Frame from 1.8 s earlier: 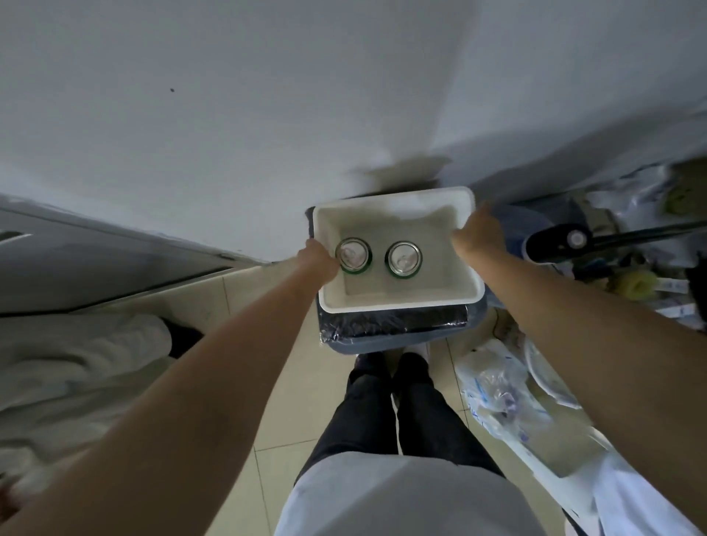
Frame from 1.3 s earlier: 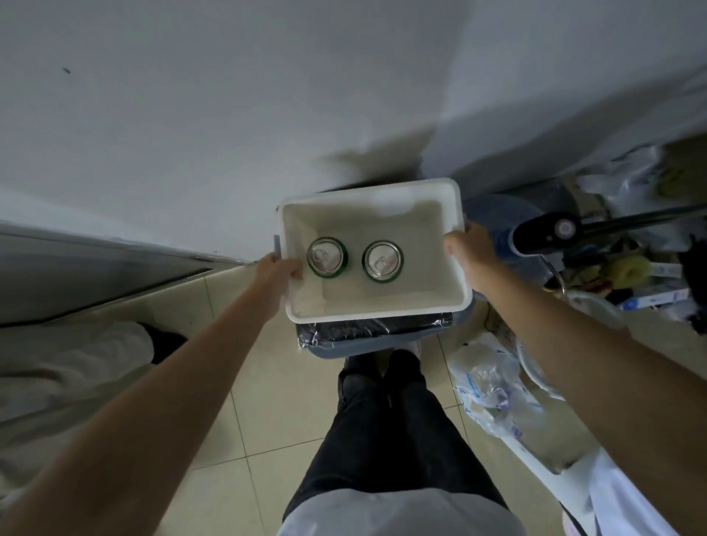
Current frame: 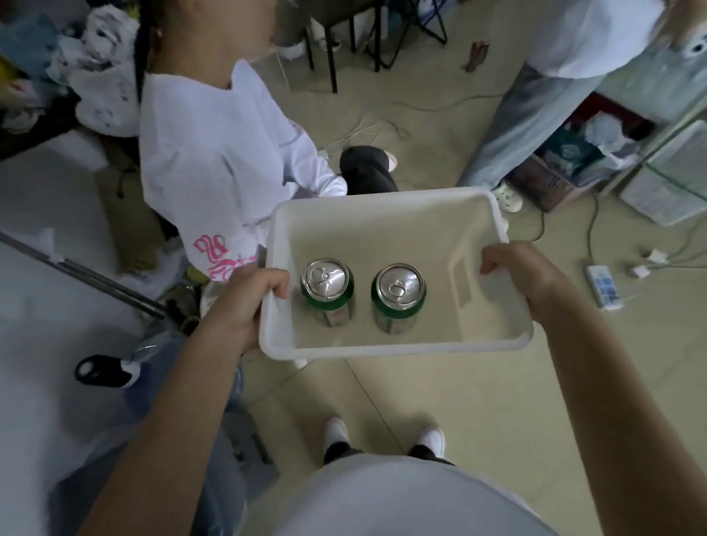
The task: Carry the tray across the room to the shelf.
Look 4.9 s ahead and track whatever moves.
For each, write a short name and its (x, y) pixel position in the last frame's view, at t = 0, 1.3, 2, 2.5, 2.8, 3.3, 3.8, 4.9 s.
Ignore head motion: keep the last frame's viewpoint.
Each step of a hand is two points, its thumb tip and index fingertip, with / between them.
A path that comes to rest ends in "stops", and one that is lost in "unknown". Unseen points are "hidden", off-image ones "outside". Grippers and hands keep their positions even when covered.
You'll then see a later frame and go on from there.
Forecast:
white plastic tray: (394, 274) outside outside outside outside outside outside outside
green soda can: (328, 292) (437, 9) outside outside outside outside outside outside
green soda can: (398, 297) (469, 13) outside outside outside outside outside outside
left hand: (285, 298)/(296, 280) (415, 2)/(406, 20) outside outside outside outside outside outside
right hand: (476, 271)/(478, 272) outside outside outside outside outside outside outside

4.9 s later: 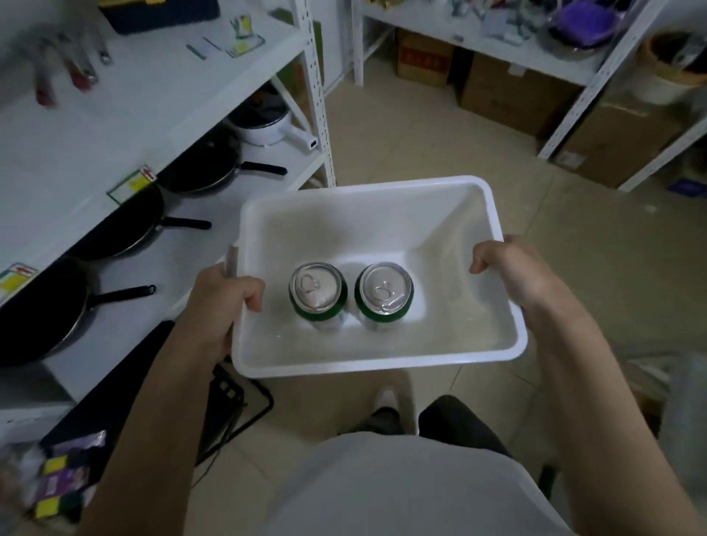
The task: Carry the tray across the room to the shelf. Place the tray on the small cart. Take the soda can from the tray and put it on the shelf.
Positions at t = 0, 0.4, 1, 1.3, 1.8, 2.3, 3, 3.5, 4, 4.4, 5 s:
white plastic tray: (376, 279) (267, 185) (84, 285) (55, 342) (109, 384) (116, 398) (124, 387) stops
green soda can: (318, 294) (227, 207) (92, 323) (73, 372) (126, 397) (133, 412) (133, 403) (152, 400) (104, 405) outside outside
green soda can: (383, 294) (278, 189) (97, 274) (67, 331) (113, 374) (118, 391) (118, 383) (135, 385) (79, 382) outside outside
left hand: (262, 304)/(271, 288) (189, 250)/(194, 241) (120, 385)/(108, 394) (101, 416)/(97, 418) (154, 413)/(143, 420) (166, 422)/(149, 429) (131, 421)/(109, 457) (165, 389)/(140, 409) (125, 390)/(98, 415) outside outside
right hand: (476, 270)/(466, 264) (324, 147)/(321, 149) (79, 223)/(81, 237) (49, 292)/(37, 299) (88, 349)/(91, 353) (93, 367)/(94, 375) (71, 388)/(55, 391) (154, 380)/(132, 397) (106, 380)/(81, 391) outside outside

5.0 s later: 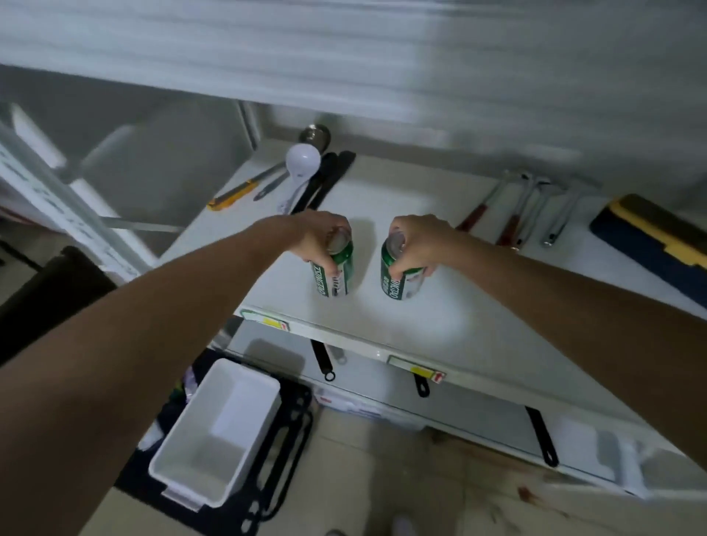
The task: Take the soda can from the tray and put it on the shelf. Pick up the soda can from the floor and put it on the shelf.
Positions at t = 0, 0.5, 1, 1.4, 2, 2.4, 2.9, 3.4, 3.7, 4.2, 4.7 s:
green soda can: (333, 264) (379, 274) stops
green soda can: (401, 266) (442, 288) (445, 302) stops
green soda can: outside outside outside outside outside outside outside outside outside outside (333, 470)
red soda can: outside outside outside outside outside outside outside outside outside outside (513, 417)
left hand: (335, 276)/(348, 241) (379, 287)/(398, 245) (198, 317)/(193, 278) outside outside outside outside outside outside outside (356, 516)/(338, 414)
right hand: (388, 276)/(386, 238) (434, 298)/(434, 262) (240, 263)/(230, 231) outside outside outside outside outside outside outside (525, 496)/(489, 379)

